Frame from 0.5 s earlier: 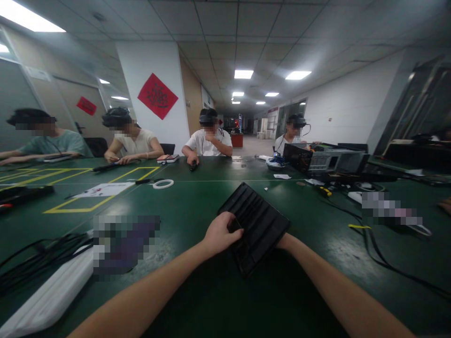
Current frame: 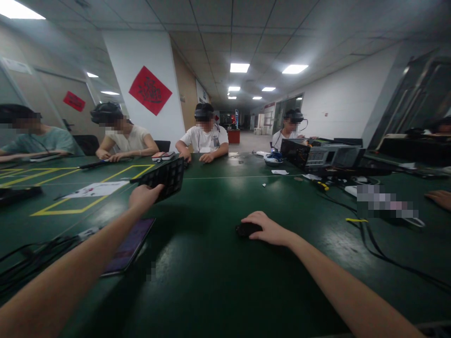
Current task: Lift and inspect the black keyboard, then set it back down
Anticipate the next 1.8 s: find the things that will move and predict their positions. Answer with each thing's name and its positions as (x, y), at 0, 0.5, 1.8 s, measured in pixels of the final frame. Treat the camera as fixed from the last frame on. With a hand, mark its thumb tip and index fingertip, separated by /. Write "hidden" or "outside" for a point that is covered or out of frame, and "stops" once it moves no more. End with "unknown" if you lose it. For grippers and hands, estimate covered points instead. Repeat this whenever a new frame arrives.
black keyboard: (161, 179) (127, 207) (141, 192)
black computer mouse: (248, 229) (247, 229) (301, 199)
left hand: (165, 186)/(156, 197) (141, 206)/(125, 210) (157, 190)/(143, 201)
right hand: (251, 240)/(241, 222) (250, 240)/(241, 222) (297, 202)/(300, 194)

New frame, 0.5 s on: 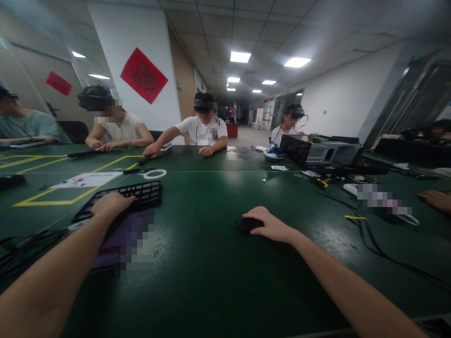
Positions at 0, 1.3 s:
black keyboard: (121, 199) (137, 183)
black computer mouse: (249, 224) (302, 195)
left hand: (137, 199)/(119, 202) (154, 182)/(139, 193)
right hand: (252, 235)/(243, 218) (298, 199)/(301, 191)

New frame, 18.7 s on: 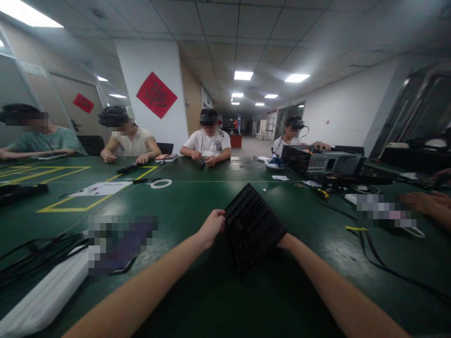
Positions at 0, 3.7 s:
left hand: (227, 218)/(227, 214) (244, 234)/(240, 221)

